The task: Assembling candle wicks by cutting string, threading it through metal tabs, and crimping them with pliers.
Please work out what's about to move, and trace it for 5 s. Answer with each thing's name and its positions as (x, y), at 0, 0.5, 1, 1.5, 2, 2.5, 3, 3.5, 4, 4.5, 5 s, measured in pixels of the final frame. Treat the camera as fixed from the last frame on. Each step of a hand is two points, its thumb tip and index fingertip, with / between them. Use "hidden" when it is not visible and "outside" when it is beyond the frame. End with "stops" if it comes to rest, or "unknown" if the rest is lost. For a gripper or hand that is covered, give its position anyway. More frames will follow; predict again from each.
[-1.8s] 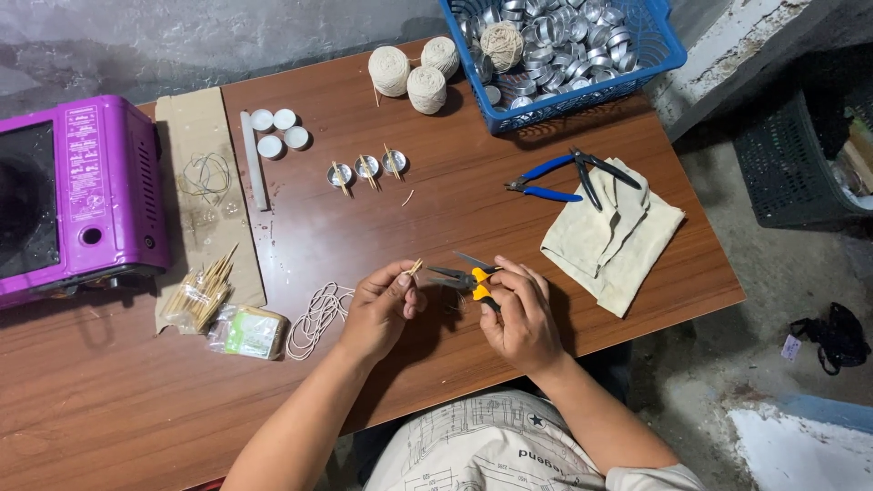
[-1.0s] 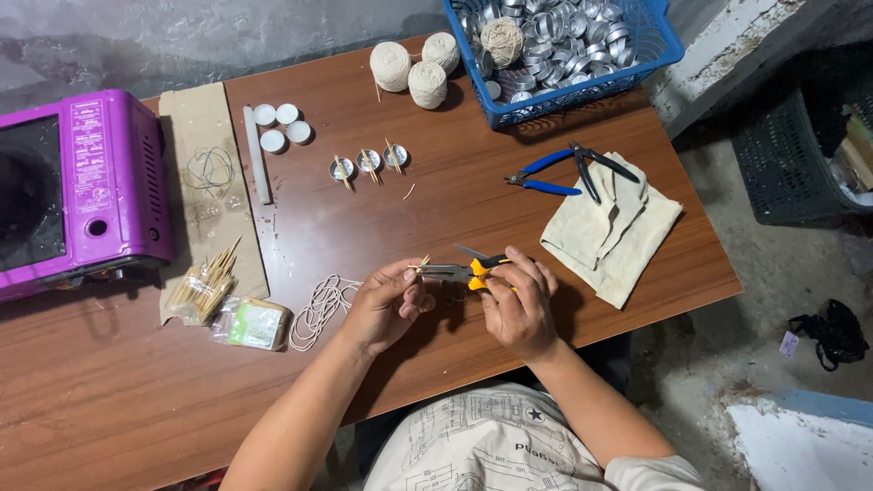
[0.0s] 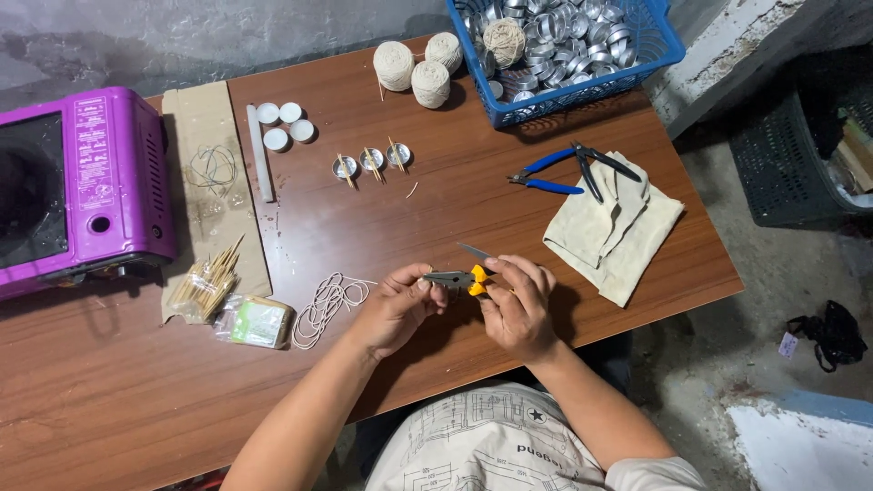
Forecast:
yellow-handled needle-nose pliers: (475, 281) (459, 279) (448, 286) (444, 284) (441, 292) (461, 298) (484, 295) (523, 239) stops
toothpick pair tied with thin wire: (423, 280) (417, 270) (413, 261) (411, 263) (410, 267) (425, 274) (438, 277) (412, 253) (419, 258) (437, 279) (445, 282)
left hand: (427, 281)/(435, 269) (420, 274)/(421, 263) (412, 268)/(412, 257) (415, 270)/(414, 259) (409, 270)/(408, 262) (404, 276)/(414, 276) (423, 287)/(428, 281) (408, 263)/(406, 245) (418, 266)/(414, 263) (432, 282)/(431, 277) (439, 286)/(440, 282)
right hand: (478, 291)/(487, 291) (460, 297)/(472, 300) (447, 305)/(461, 308) (442, 303)/(457, 309) (443, 308)/(460, 317) (470, 305)/(475, 318) (493, 293)/(496, 308) (522, 254)/(532, 251) (515, 257)/(530, 246) (446, 282)/(443, 278) (454, 281)/(452, 283)

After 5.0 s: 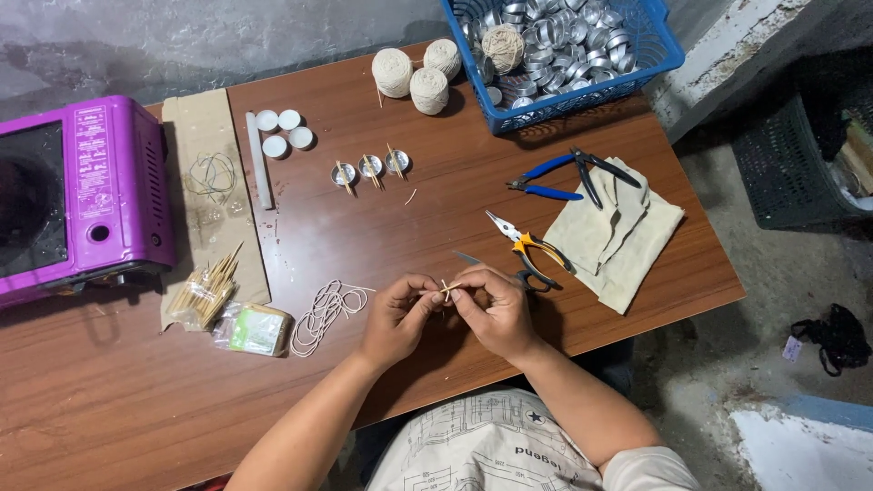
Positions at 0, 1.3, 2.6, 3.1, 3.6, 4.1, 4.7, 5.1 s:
left hand: (440, 293)/(441, 289) (450, 306)/(454, 308) (469, 341)/(461, 311) (456, 309)/(436, 289) (443, 300)/(437, 304) (438, 304)/(439, 303) (441, 299)/(437, 277) (438, 299)/(427, 267)
right hand: (454, 289)/(453, 291) (454, 298)/(457, 304) (459, 289)/(459, 297) (461, 286)/(460, 289) (451, 300)/(451, 302) (453, 301)/(453, 302) (461, 293)/(457, 288) (489, 273)/(489, 265)

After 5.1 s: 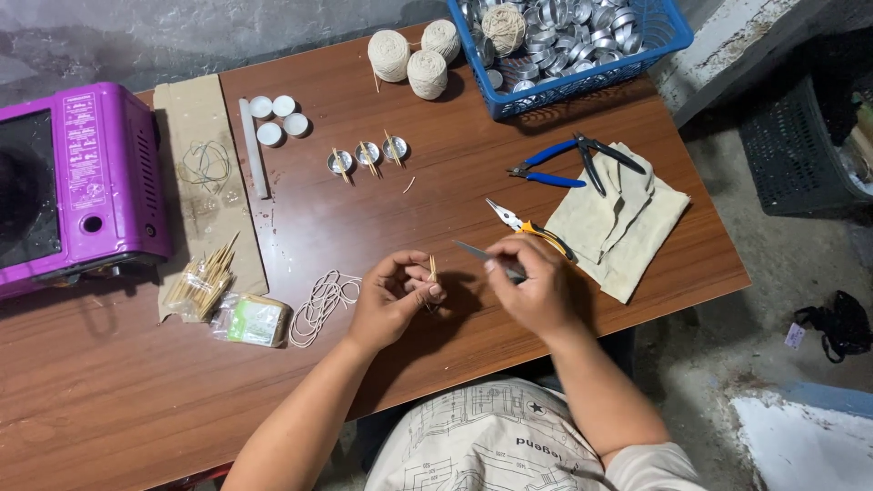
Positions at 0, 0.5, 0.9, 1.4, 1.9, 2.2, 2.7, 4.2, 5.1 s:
yellow-handled needle-nose pliers: (524, 229) (529, 224) (508, 280) (498, 297) (498, 302) (499, 302) (498, 304) (492, 313) (484, 312)
toothpick pair tied with thin wire: (432, 271) (433, 271) (433, 280) (436, 281) (439, 284) (438, 284) (439, 285) (434, 294) (430, 274)
left hand: (438, 288)/(426, 256) (437, 287)/(427, 262) (439, 294)/(429, 278) (438, 294)/(431, 282) (442, 296)/(438, 287) (442, 300)/(441, 290) (438, 299)/(436, 288) (435, 290)/(438, 290) (432, 283)/(433, 260)
right hand: (490, 262)/(490, 253) (532, 248)/(539, 213) (531, 276)/(528, 299) (523, 291)/(522, 314) (519, 293)/(523, 318) (520, 294)/(525, 318) (521, 296)/(528, 322) (511, 298)/(510, 317) (501, 299)/(502, 323)

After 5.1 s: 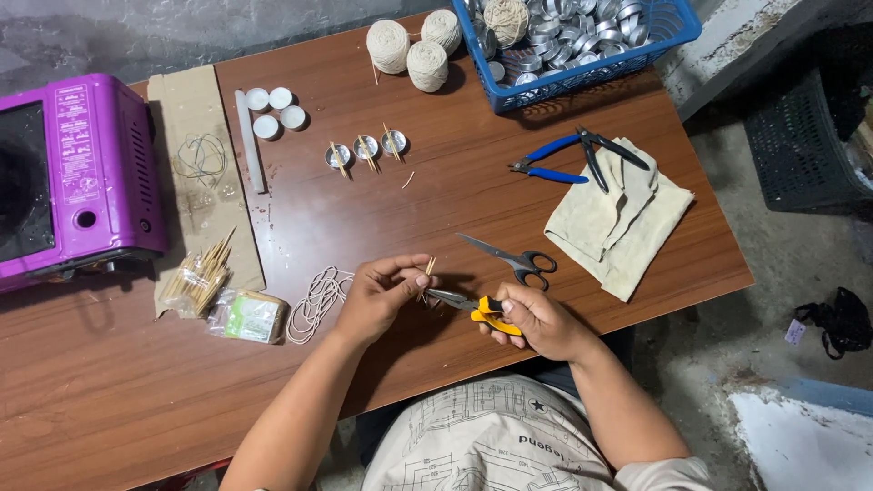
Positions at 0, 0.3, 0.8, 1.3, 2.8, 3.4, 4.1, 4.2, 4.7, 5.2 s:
yellow-handled needle-nose pliers: (483, 310) (485, 301) (488, 293) (487, 303) (489, 292) (483, 291) (476, 285) (477, 285) (476, 285) (475, 298)
left hand: (430, 279)/(431, 257) (431, 283)/(436, 282) (431, 291)/(434, 283) (428, 276)/(430, 268) (446, 293)/(435, 262) (447, 290)/(441, 272) (439, 283)/(429, 262) (438, 284)/(430, 263) (439, 281)/(431, 263) (413, 263)/(417, 265)
right hand: (501, 296)/(501, 320) (503, 289)/(504, 311) (510, 286)/(510, 307) (507, 292)/(510, 311) (510, 284)/(506, 302) (501, 288)/(496, 311) (494, 292)/(492, 302) (491, 294)/(491, 301) (492, 293)/(488, 301) (497, 296)/(493, 319)

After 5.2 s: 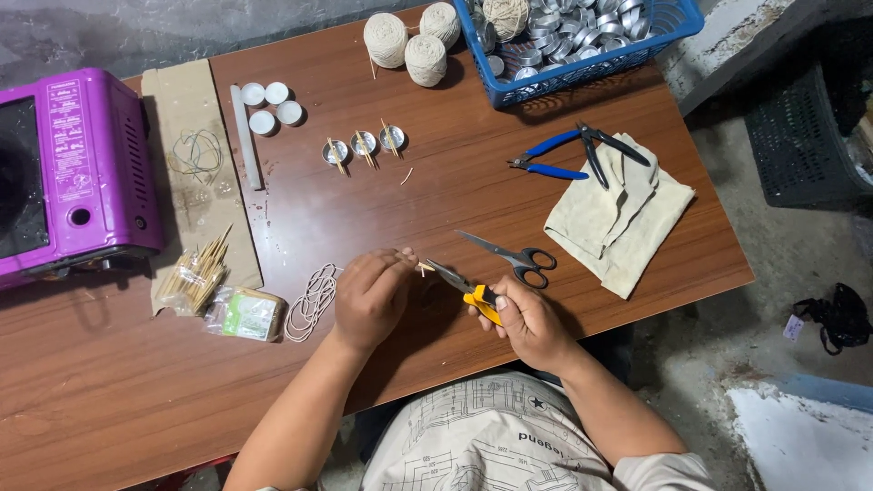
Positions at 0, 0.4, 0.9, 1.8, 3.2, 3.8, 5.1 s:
left hand: (412, 260)/(416, 263) (407, 260)/(411, 257) (402, 256)/(417, 247) (412, 261)/(413, 265) (411, 263)/(413, 262) (402, 254)/(403, 247) (431, 270)/(431, 272)
right hand: (497, 294)/(493, 317) (494, 294)/(490, 319) (496, 289)/(490, 310) (491, 294)/(488, 310) (492, 291)/(487, 314) (489, 297)/(484, 316) (480, 295)/(482, 302)

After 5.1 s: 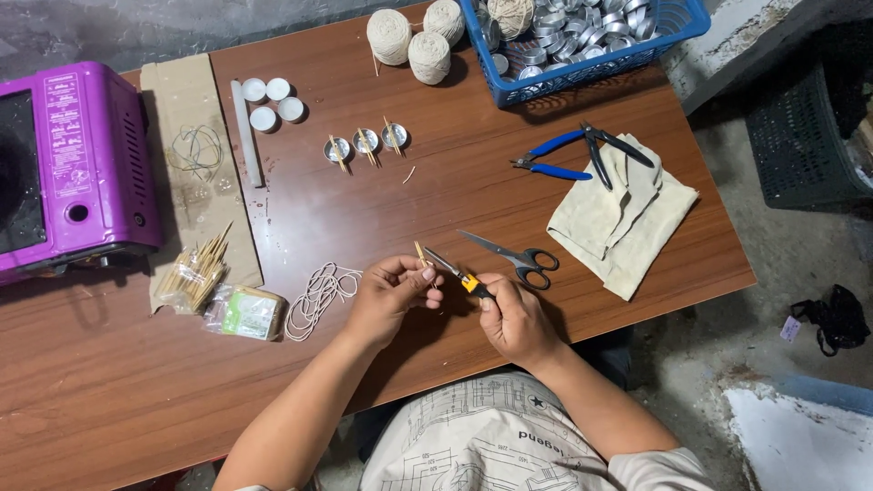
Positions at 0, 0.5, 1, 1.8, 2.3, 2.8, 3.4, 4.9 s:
yellow-handled needle-nose pliers: (469, 282) (476, 273) (563, 218) stops
toothpick pair tied with thin wire: (421, 258) (414, 251) (426, 251) (448, 281) (446, 284) (448, 288) (452, 300) (446, 275)
left hand: (432, 268)/(432, 270) (424, 262)/(425, 259) (432, 269)/(423, 252) (452, 300)/(440, 283) (447, 306)/(438, 290) (449, 308)/(425, 301) (451, 317)/(424, 305) (446, 293)/(422, 287)
right hand: (482, 294)/(483, 301) (502, 286)/(490, 297) (556, 237)/(570, 236) (453, 274)/(444, 279) (448, 277)/(441, 285) (449, 282)/(447, 286) (452, 291)/(448, 293) (443, 278)/(440, 295)

